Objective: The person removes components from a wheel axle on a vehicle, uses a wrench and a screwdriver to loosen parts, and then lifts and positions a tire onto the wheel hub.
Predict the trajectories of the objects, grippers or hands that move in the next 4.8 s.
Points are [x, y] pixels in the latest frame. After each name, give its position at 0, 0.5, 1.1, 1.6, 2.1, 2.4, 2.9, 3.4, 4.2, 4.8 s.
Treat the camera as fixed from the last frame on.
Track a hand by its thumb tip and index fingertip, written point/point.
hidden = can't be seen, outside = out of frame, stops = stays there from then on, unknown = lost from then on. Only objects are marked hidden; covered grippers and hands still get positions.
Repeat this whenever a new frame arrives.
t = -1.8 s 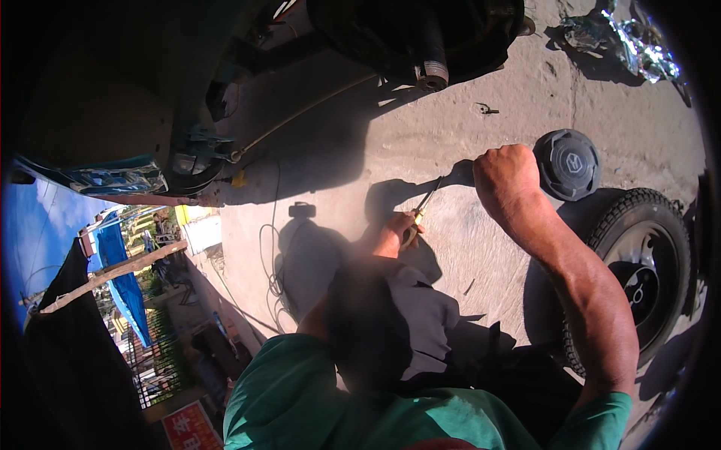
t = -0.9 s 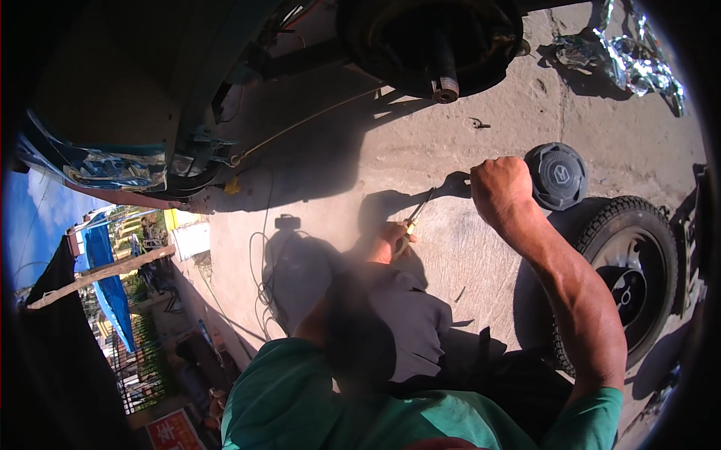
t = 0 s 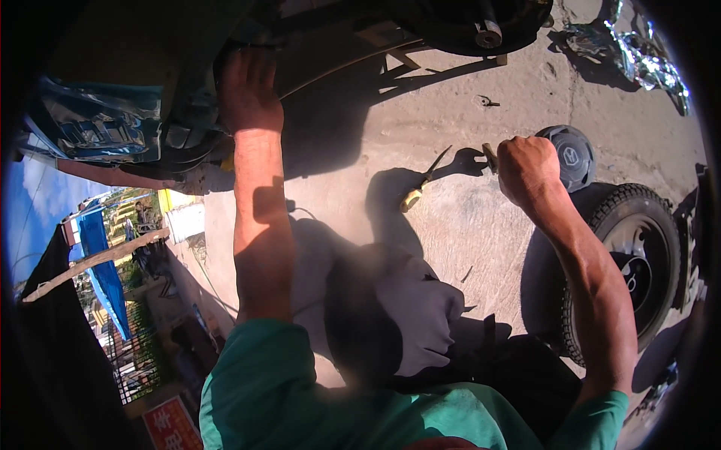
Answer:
adjustable metal wrench: [491, 159] [490, 157] hidden hidden [509, 164] [507, 161] [511, 161] [510, 159] stops
left hand: [231, 61]/[240, 48] [232, 45]/[244, 32] [240, 48]/[250, 35] [220, 5]/outside unknown
right hand: [513, 167]/[517, 169] [512, 166]/[516, 167] [497, 162]/[500, 165] [495, 167]/[492, 164] [482, 181]/[478, 170] [484, 172]/[482, 164] [491, 168]/[489, 161] [493, 173]/[481, 157] [479, 166]/[476, 153] [481, 157]/[477, 155]

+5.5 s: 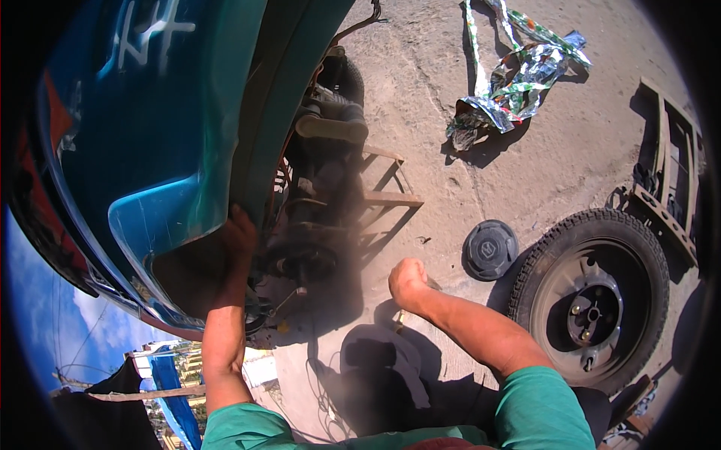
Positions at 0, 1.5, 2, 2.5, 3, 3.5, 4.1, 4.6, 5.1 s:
left hand: [235, 205]/[211, 191] [239, 202]/[209, 188] [237, 199]/[210, 187] [233, 202]/[208, 188] [233, 203]/[208, 189] [233, 203]/[208, 189] [233, 203]/[208, 189] [237, 203]/[210, 188] [256, 203]/[207, 188]

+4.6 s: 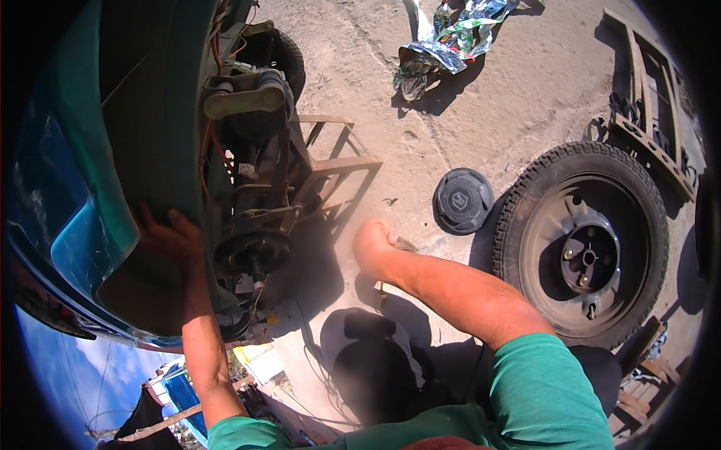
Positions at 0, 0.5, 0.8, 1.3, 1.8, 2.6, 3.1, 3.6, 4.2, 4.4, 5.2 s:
left hand: [174, 208]/[145, 201] [198, 203]/[143, 201] [203, 202]/[146, 198] [203, 195]/[148, 195] [205, 194]/[148, 195] [203, 196]/[148, 197] [202, 194]/[151, 193] [205, 192]/[151, 191] [205, 188]/[151, 185] [205, 190]/[151, 185] [204, 190]/[159, 180]
right hand: [384, 261]/[381, 256] [384, 259]/[381, 255] [385, 257]/[382, 253] [385, 261]/[382, 255] [384, 261]/[381, 255] [386, 258]/[385, 253] [386, 255]/[384, 251] [384, 259]/[381, 250] [385, 265]/[380, 252] [387, 264]/[382, 253] [389, 240]/[384, 235]

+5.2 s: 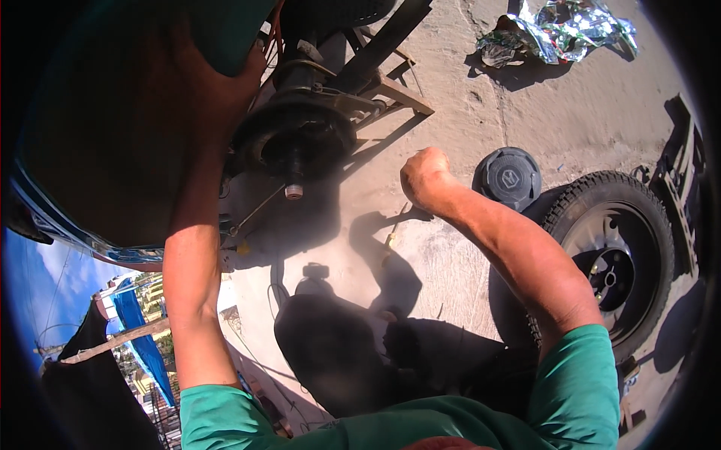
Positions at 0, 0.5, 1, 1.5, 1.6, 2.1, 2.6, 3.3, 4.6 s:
adjustable metal wrench: [428, 206] [421, 209] [425, 209] [427, 211] [430, 211] [425, 216] [411, 211] [412, 210] [416, 203]
left hand: [254, 41]/[200, 7] [240, 125]/[203, 95] [347, 282]/[353, 262] [363, 268]/[367, 254] [366, 262]/[371, 249] [379, 264]/[381, 253] [383, 259]/[383, 253] [382, 246]/[379, 249] [383, 243]/[380, 250]
right hand: [426, 192]/[419, 185] [425, 197]/[428, 193] [440, 197]/[450, 196] [446, 209]/[455, 204] [450, 210]/[458, 204] [440, 224]/[447, 219] [427, 233]/[433, 232] [420, 230]/[425, 230] [420, 224]/[422, 224]

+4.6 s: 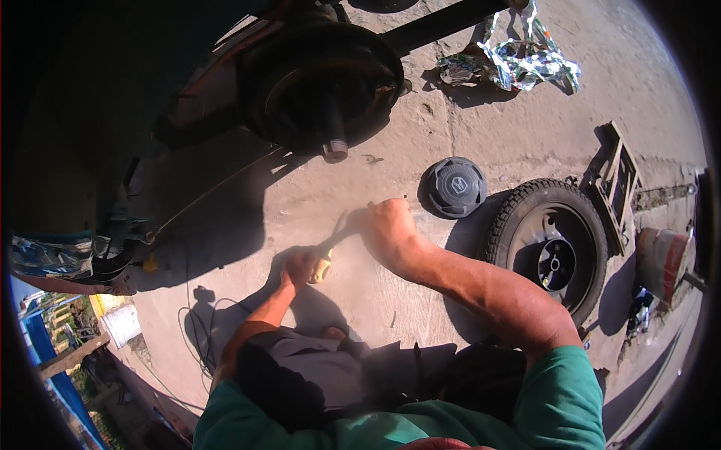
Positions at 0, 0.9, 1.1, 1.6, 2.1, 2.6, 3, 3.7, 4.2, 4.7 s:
left hand: [316, 255]/[312, 263] [311, 254]/[307, 262] [314, 253]/[310, 261] [314, 254]/[310, 265] [312, 255]/[308, 265] [321, 250]/[317, 258] [323, 255]/[322, 264] [326, 256]/[326, 255] [316, 249]/[321, 253] [308, 248]/[312, 244]
right hand: [375, 230]/[375, 229] [379, 243]/[375, 236] [383, 241]/[378, 237] [378, 244]/[374, 238] [374, 241]/[369, 234] [386, 218]/[389, 217] [403, 214]/[410, 207] [396, 213]/[401, 208] [395, 217]/[395, 208] [401, 219]/[401, 211]

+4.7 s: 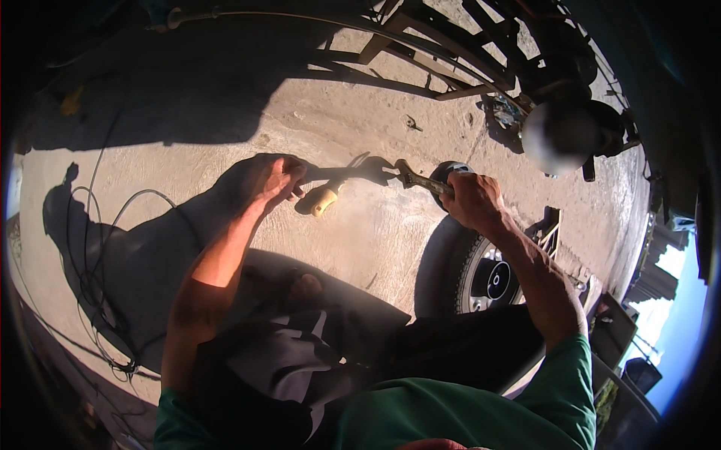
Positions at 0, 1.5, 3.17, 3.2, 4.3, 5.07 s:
adjustable metal wrench: [425, 182] [425, 182] [421, 180] [420, 180] [405, 220] [399, 215]
right hand: [451, 195]/[452, 188] [445, 197]/[455, 191] [434, 189]/[435, 194] [433, 190]/[434, 196] [400, 259]/[408, 252] [392, 262]/[392, 259]

